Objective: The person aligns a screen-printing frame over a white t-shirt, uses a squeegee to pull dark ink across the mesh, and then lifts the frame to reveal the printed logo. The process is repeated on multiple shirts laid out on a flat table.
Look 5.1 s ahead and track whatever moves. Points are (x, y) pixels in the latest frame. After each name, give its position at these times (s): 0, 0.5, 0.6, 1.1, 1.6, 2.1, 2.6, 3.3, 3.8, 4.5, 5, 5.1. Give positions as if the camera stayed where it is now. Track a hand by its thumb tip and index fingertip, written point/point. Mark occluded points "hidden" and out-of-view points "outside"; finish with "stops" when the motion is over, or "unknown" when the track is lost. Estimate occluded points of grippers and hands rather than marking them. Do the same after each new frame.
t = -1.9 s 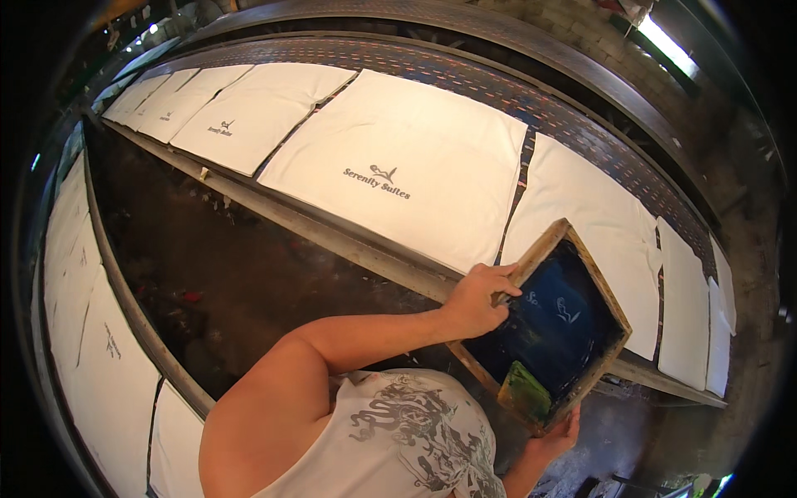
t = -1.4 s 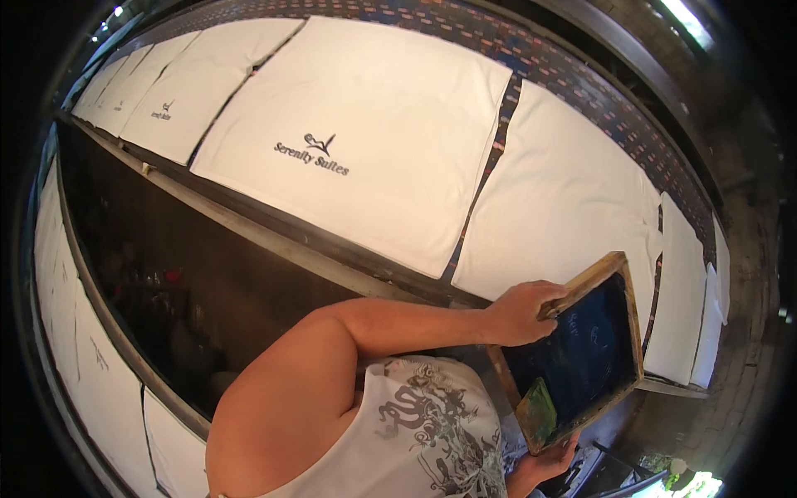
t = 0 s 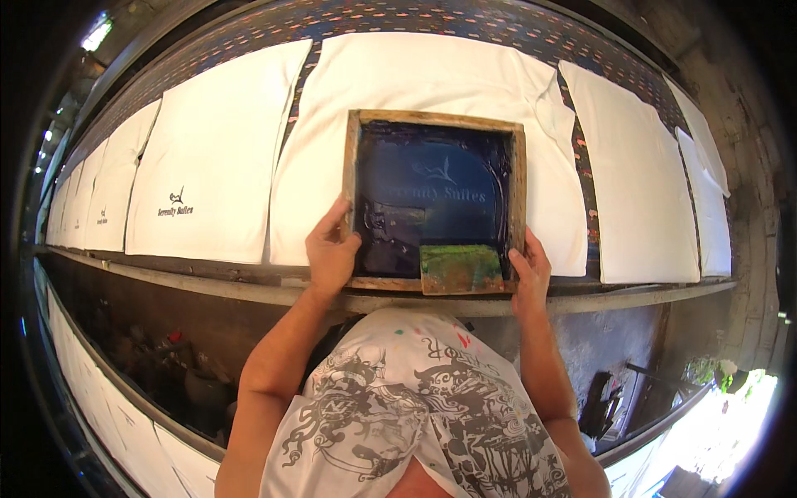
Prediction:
green wooden squeegee: (461, 269) (459, 274) (459, 275) (451, 274) (462, 275) (458, 277) (460, 267) (469, 283) (430, 236) (435, 156) (437, 259) (451, 253)
left hand: (355, 235)/(347, 200) (357, 243)/(359, 224) (356, 244)/(359, 226) (348, 244)/(356, 234) (358, 245)/(363, 237) (358, 247)/(363, 242) (353, 243)/(350, 204) (346, 247)/(351, 199) (347, 248)/(353, 202) (346, 238)/(353, 203) (338, 233)/(351, 203) (337, 234)/(350, 203)
right hand: (510, 249)/(522, 226) (510, 256)/(518, 234) (511, 256)/(519, 235) (505, 255)/(511, 233) (516, 255)/(522, 236) (483, 286)/(484, 263) (475, 281)/(456, 260) (476, 292)/(459, 273) (431, 242)/(414, 221) (445, 163)/(422, 149) (452, 258)/(426, 243) (467, 244)/(443, 233)

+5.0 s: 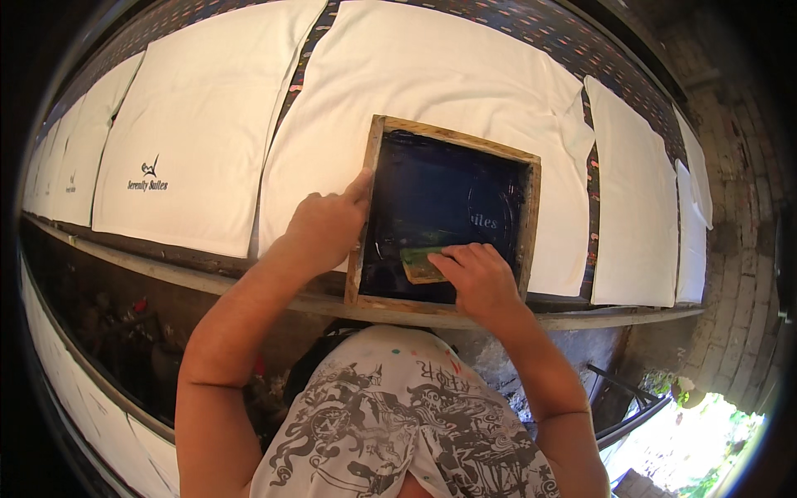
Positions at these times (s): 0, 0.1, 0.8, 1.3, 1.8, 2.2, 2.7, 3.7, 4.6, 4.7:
green wooden squeegee: (438, 263) (453, 258) (463, 262) (461, 221) (432, 213) (429, 259) (452, 160) (472, 257) (467, 293) (467, 293)
left hand: (337, 229)/(355, 197) (337, 231)/(354, 196) (338, 251)/(351, 194) (367, 190)/(372, 173) (366, 198)/(375, 179) (365, 194)/(373, 175) (359, 195)/(367, 177) (350, 199)/(360, 180) (362, 195)/(370, 178) (362, 196)/(369, 178)
right hand: (461, 271)/(437, 253) (478, 259)/(455, 244) (478, 276)/(465, 253) (472, 228)/(457, 215) (446, 229)/(425, 206) (443, 273)/(425, 252) (470, 172)/(451, 156) (485, 278)/(470, 256) (439, 238)/(449, 192) (445, 237)/(452, 198)

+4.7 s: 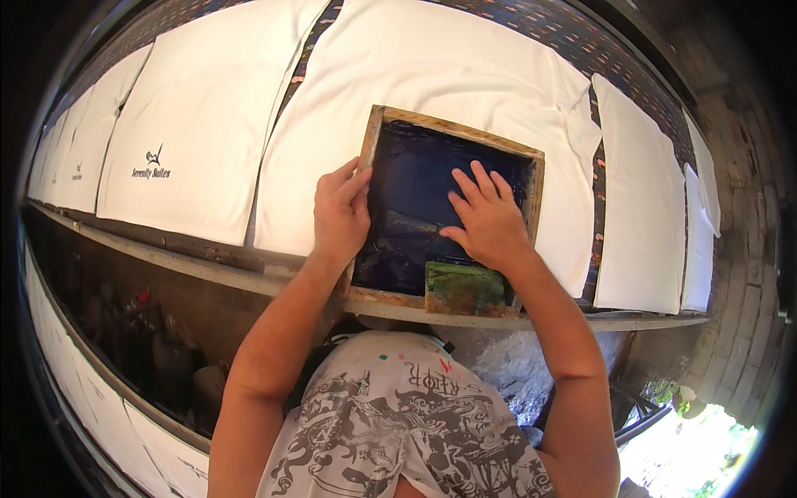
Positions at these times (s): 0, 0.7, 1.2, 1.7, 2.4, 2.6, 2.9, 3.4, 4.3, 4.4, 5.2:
green wooden squeegee: (466, 289) (466, 289) (460, 288) (471, 274) (441, 173) (430, 221) (429, 238) (420, 181) (465, 272) (463, 250) (425, 247)
left hand: (362, 187)/(370, 169) (350, 185)/(364, 165) (349, 186)/(361, 162) (361, 206)/(377, 154) (344, 215)/(368, 164) (346, 218)/(368, 165) (346, 213)/(370, 164) (342, 212)/(369, 164) (342, 215)/(368, 164) (344, 210)/(368, 161) (349, 205)/(371, 160)
right hand: (445, 231)/(454, 192) (519, 224)/(537, 193) (468, 318)/(462, 297) (495, 288)/(480, 270) (464, 191)/(442, 169) (448, 241)/(429, 217) (456, 248)/(435, 229) (448, 187)/(427, 177) (483, 288)/(467, 269) (485, 256)/(466, 241) (442, 264)/(421, 240)

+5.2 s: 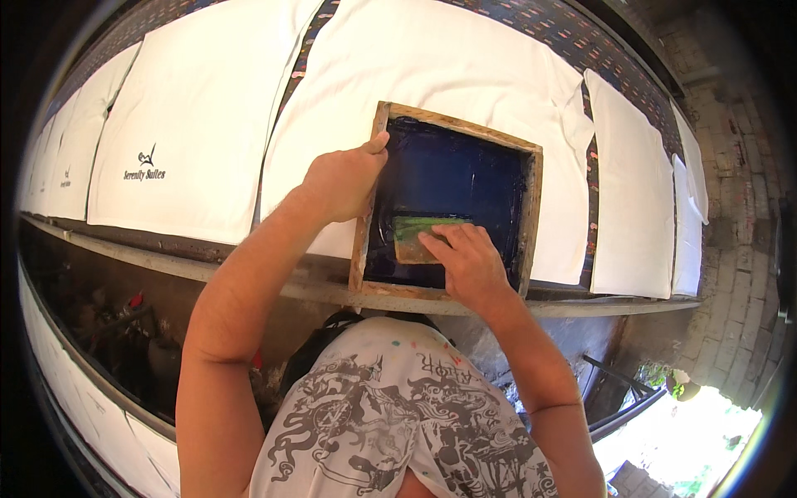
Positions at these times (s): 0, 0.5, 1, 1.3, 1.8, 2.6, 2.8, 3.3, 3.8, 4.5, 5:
wooden screen-printing frame: (448, 205) (447, 204) (459, 201) (465, 206) (456, 214) (453, 221) (463, 207) stops
green wooden squeegee: (432, 240) (442, 151) (448, 198) (486, 219) (468, 273) (480, 284) stops
white t-shirt: (631, 189) (631, 189) (631, 189) (631, 189) (631, 189) (631, 189) (631, 189) (631, 189) (631, 189) (617, 211) (619, 204)
left hand: (354, 201)/(375, 156) (349, 200)/(373, 159) (346, 209)/(368, 159) (339, 211)/(365, 158) (349, 202)/(373, 147) (343, 189)/(368, 133) (312, 178)/(313, 118) (469, 242)/(492, 238) (587, 293)/(593, 292) (567, 274)/(553, 263) (588, 264)/(579, 276)
right hand: (447, 257)/(428, 234) (468, 160)/(446, 147) (468, 204)/(447, 203) (499, 230)/(482, 224) (477, 289)/(466, 269) (480, 353)/(486, 345) (515, 384)/(515, 375) (562, 379)/(566, 374) (605, 342)/(607, 344) (663, 287)/(665, 285) (665, 279)/(660, 284)

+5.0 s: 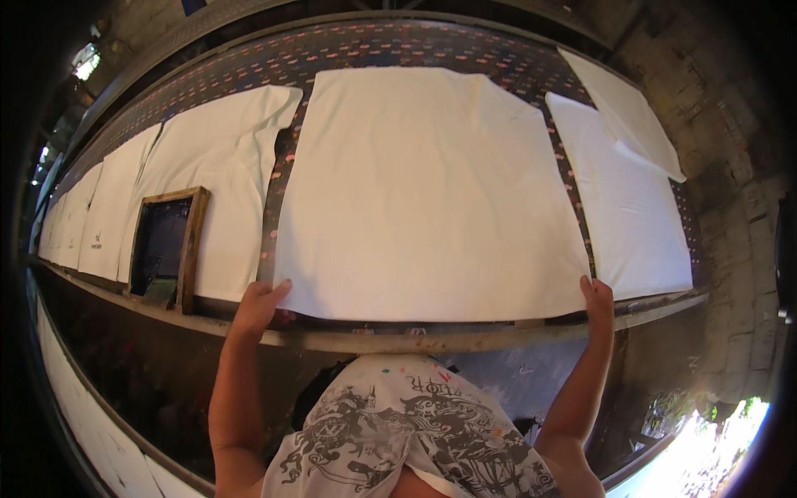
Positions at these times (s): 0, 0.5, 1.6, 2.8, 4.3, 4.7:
white t-shirt: (423, 193) (421, 55) (408, 172) (412, 161) (410, 204) (410, 212)
left hand: (288, 278)/(291, 295) (190, 48)/(203, 55) (260, 238)/(247, 238) (257, 217)/(256, 207) (248, 277)/(245, 265) (261, 290)/(258, 277)
right hand: (580, 278)/(578, 289) (657, 90)/(642, 95) (578, 230)/(585, 229) (586, 221)/(590, 211) (593, 279)/(597, 262) (582, 286)/(586, 270)

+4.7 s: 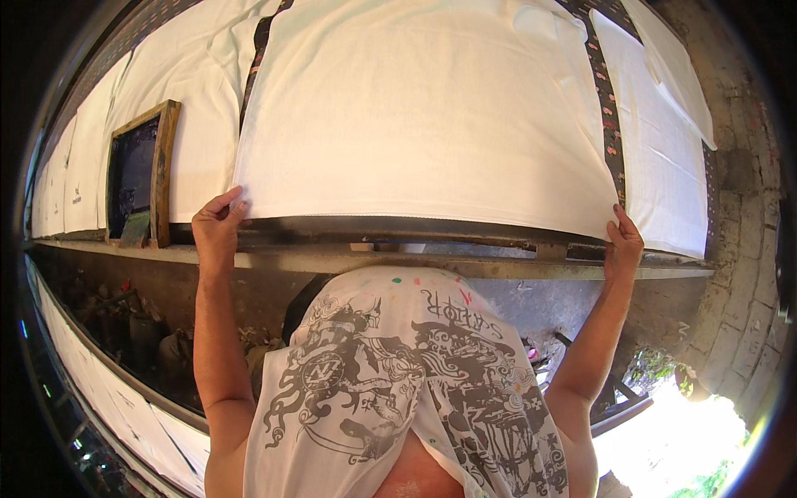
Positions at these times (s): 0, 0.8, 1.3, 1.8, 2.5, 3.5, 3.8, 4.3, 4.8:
white t-shirt: (423, 106) (435, 103) (432, 104) (431, 104) (430, 99) (430, 102) (432, 97) (438, 91) (431, 86)
left hand: (244, 202)/(241, 188) (368, 224)/(372, 215) (365, 230)/(369, 219) (373, 225)/(384, 208) (368, 210)/(382, 198) (365, 233)/(375, 220) (375, 229)/(382, 209) (385, 181)/(369, 122) (379, 173)/(360, 118)
right hand: (606, 223)/(612, 206) (474, 227)/(470, 218) (471, 230)/(473, 226) (479, 223)/(479, 216) (490, 221)/(489, 214) (493, 236)/(495, 231) (492, 226)/(493, 208) (545, 179)/(573, 144) (549, 174)/(571, 142)

